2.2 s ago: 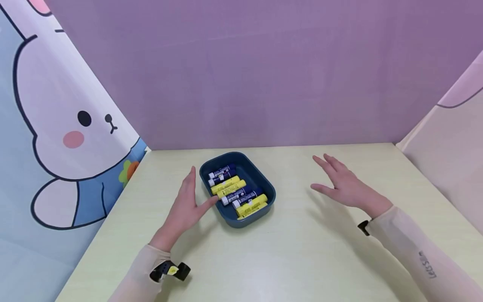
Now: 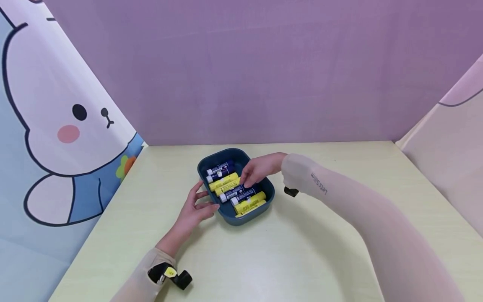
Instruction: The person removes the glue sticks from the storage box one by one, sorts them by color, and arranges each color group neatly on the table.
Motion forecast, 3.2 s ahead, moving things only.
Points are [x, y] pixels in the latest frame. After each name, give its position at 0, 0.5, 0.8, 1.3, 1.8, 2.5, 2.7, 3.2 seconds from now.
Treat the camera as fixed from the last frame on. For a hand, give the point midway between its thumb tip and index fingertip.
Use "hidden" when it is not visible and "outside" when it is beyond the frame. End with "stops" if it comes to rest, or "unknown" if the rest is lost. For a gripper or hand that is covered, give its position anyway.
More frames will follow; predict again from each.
blue glue stick with white base: [244, 196] [243, 197] [243, 197] [244, 197] [243, 195] [242, 187] [245, 187] [252, 174]
right hand: [241, 186] [241, 194] [243, 195] [244, 196] [243, 196] [241, 185] [244, 181] [255, 167]

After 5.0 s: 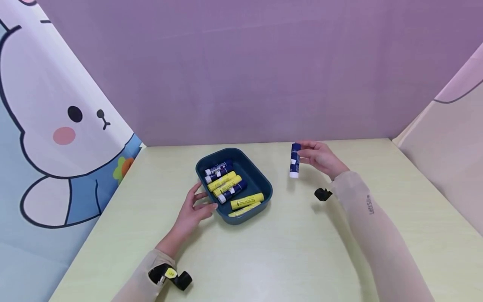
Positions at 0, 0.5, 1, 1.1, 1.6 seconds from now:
blue glue stick with white base: [295, 160] [293, 172] stops
right hand: [297, 149] [292, 161] [293, 164] stops

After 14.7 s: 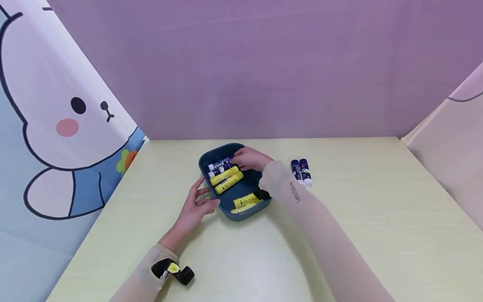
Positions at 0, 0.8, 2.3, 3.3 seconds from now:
right hand: [230, 158] [227, 159] [217, 161] [225, 151]

